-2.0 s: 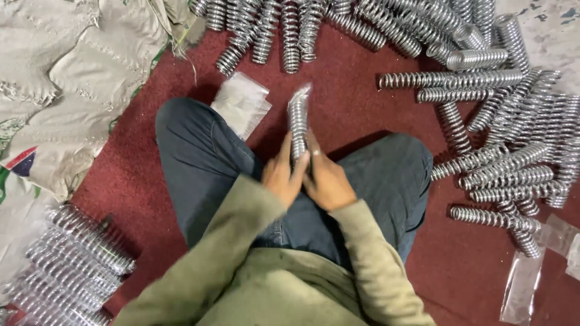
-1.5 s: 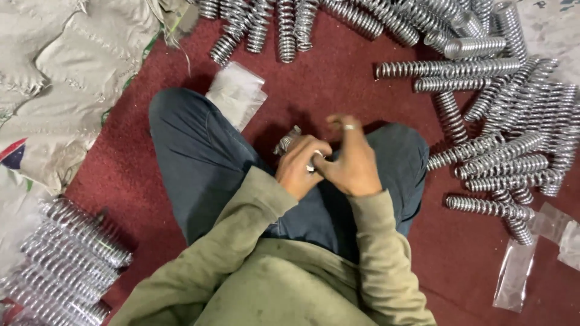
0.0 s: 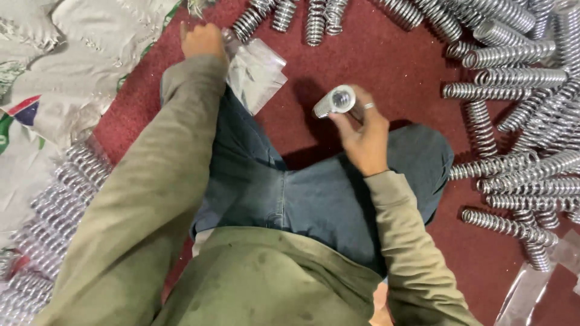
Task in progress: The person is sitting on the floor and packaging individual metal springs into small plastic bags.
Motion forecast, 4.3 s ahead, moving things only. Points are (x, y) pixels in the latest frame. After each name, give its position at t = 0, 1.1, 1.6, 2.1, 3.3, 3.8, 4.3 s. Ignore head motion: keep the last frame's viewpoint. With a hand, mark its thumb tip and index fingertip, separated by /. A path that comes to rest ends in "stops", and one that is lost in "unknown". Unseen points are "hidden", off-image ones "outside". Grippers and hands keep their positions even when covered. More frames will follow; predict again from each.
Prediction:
chrome coil spring: (335, 101) (337, 99) (329, 116) (319, 120) (94, 141) (108, 160) (108, 160)
chrome coil spring: (336, 13) (336, 13) (336, 13) (336, 13) outside (332, 89) (330, 93)
clear plastic bag: (252, 74) (339, 134) (331, 117) (318, 112) (94, 141) (108, 160) (108, 160)
clear plastic bag: hidden (254, 74) (254, 74) (254, 74) (254, 74) (254, 73) (292, 168)
left hand: (229, 45)/(216, 43) (327, 80)/(331, 86) (323, 136)/(316, 100) (323, 171)/(311, 129) (139, 140)/(123, 128) (227, 53)/(224, 46) (271, 125)/(294, 134)
right hand: (330, 113)/(345, 89) (357, 85)/(357, 84) (329, 125)/(333, 106) (329, 144)/(321, 136) (349, 28)/(322, 11) (322, 95)/(336, 78) (331, 123)/(325, 123)

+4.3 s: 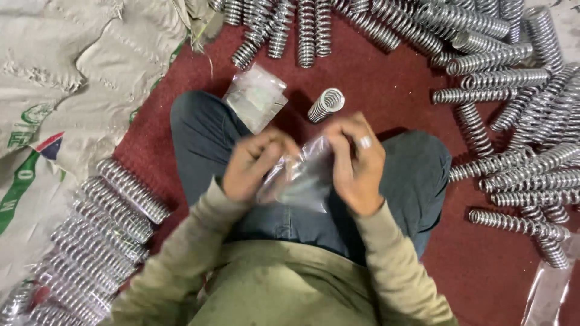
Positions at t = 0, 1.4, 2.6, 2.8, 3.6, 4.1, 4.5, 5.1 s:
chrome coil spring: (326, 104) (327, 106) (322, 156) (312, 155) (136, 180) stops
chrome coil spring: (323, 29) (323, 29) (323, 29) (323, 29) (321, 21) (319, 14) (317, 17) (316, 30)
clear plastic bag: (297, 177) (341, 101) (319, 153) (310, 153) (136, 180) stops
left hand: (275, 138)/(297, 146) (308, 108)/(307, 104) (351, 183)/(352, 152) (299, 176)/(276, 148) (180, 122)/(179, 113) (229, 88)/(233, 86) (232, 75)/(229, 79) (236, 83)/(239, 83)
right hand: (329, 130)/(324, 132) (334, 100)/(335, 95) (331, 161)/(349, 129) (327, 176)/(313, 155) (303, 47)/(315, 25) (315, 64)/(315, 42) (320, 68)/(328, 48) (305, 73)/(318, 51)

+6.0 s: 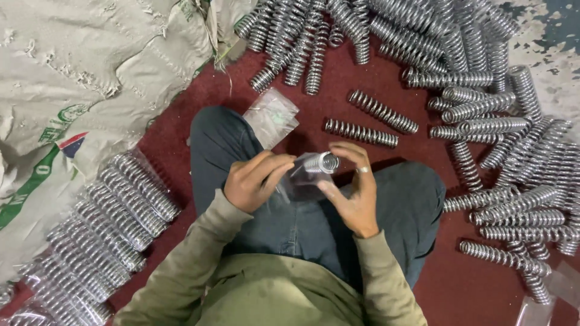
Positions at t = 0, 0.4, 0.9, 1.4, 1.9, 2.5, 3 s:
chrome coil spring: (317, 165) (327, 161) (331, 161) (328, 164) (311, 162) (309, 178) (141, 154)
clear plastic bag: (299, 179) (319, 239) (318, 213) (332, 169) (311, 158) (310, 176) (140, 152)
left hand: (292, 163)/(300, 159) (321, 201)/(326, 193) (312, 150)/(315, 157) (304, 169)/(314, 150) (319, 205)/(301, 165) (342, 221)/(325, 170) (175, 163)/(123, 154)
right hand: (317, 181)/(334, 149) (328, 195)/(332, 187) (343, 158)/(342, 158) (320, 168)/(330, 157) (316, 186)/(311, 176) (321, 194)/(317, 171) (210, 235)/(196, 212)

